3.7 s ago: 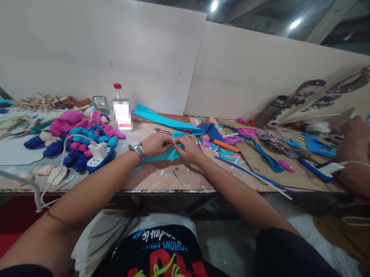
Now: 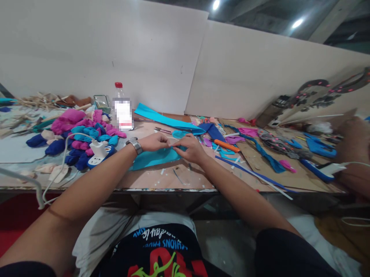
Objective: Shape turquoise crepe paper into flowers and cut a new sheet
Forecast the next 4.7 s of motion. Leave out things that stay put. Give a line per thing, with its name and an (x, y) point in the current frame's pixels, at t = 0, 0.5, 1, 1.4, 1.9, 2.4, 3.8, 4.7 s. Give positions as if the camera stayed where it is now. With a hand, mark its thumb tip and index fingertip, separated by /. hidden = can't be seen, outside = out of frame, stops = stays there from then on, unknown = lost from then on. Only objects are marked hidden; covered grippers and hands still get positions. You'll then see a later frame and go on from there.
left hand: (172, 146)/(164, 149) (173, 149)/(166, 151) (172, 147)/(170, 151) (172, 144)/(169, 149) (173, 147)/(167, 152) (173, 146)/(168, 150) (174, 145)/(173, 146) (171, 148)/(170, 149)

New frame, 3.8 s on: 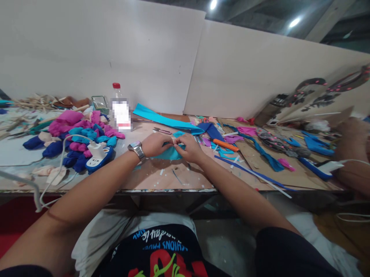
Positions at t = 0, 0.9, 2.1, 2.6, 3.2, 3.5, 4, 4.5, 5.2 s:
turquoise crepe paper strip: (167, 155) (166, 155) (164, 158) (162, 160) (161, 160) (160, 161) (159, 159) (160, 158) (165, 156)
left hand: (172, 145)/(172, 146) (170, 148)/(169, 149) (166, 149)/(163, 152) (171, 153)/(165, 154) (171, 151)/(163, 154) (171, 152)/(162, 153) (168, 150)/(167, 153) (171, 150)/(165, 153) (170, 147)/(167, 150)

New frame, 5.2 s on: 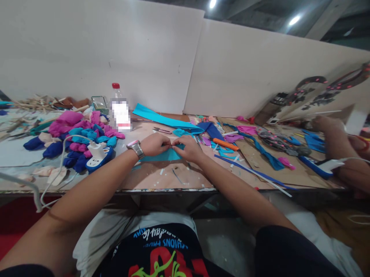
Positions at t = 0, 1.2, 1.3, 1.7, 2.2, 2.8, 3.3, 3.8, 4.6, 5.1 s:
turquoise crepe paper strip: (165, 155) (168, 155) (168, 154) (168, 154) (167, 155) (166, 156) (167, 150) (164, 153) (172, 143) (169, 147)
left hand: (170, 147)/(167, 149) (170, 148)/(170, 149) (169, 148)/(170, 148) (169, 147)/(169, 148) (167, 148)/(167, 150) (168, 148)/(167, 151) (162, 142)/(163, 146) (165, 142)/(167, 147) (158, 138)/(159, 143) (159, 134)/(163, 136)
right hand: (173, 147)/(172, 147) (174, 147)/(173, 148) (174, 146)/(173, 148) (174, 147)/(173, 146) (175, 147)/(173, 147) (174, 147)/(174, 148) (180, 141)/(180, 142) (177, 144)/(176, 144) (186, 136)/(185, 137) (180, 142)/(179, 143)

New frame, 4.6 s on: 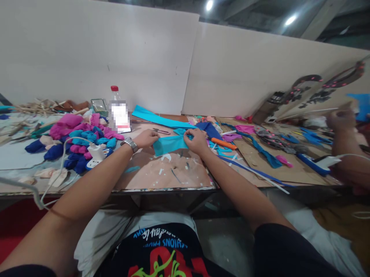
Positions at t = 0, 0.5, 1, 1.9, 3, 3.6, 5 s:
turquoise crepe paper strip: (171, 144) (168, 148) (163, 158) (162, 160) (160, 159) (160, 160) (165, 158)
left hand: (157, 139)/(158, 144) (157, 134)/(162, 137) (171, 149)/(166, 152) (171, 154)/(161, 154) (164, 151)/(166, 154) (171, 149)/(169, 154) (169, 150)/(167, 153)
right hand: (185, 136)/(184, 137) (179, 142)/(178, 143) (174, 147)/(173, 148) stops

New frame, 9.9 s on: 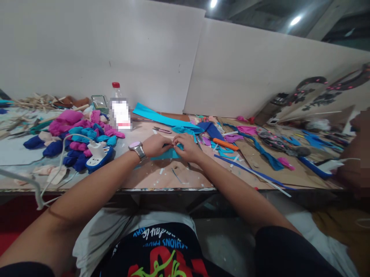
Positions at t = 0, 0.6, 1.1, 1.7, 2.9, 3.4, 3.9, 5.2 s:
left hand: (172, 146)/(170, 148) (170, 148)/(169, 150) (172, 147)/(169, 150) (172, 148)/(168, 152) (165, 145)/(165, 147) (161, 131)/(162, 137) (170, 150)/(164, 153) (170, 150)/(166, 152)

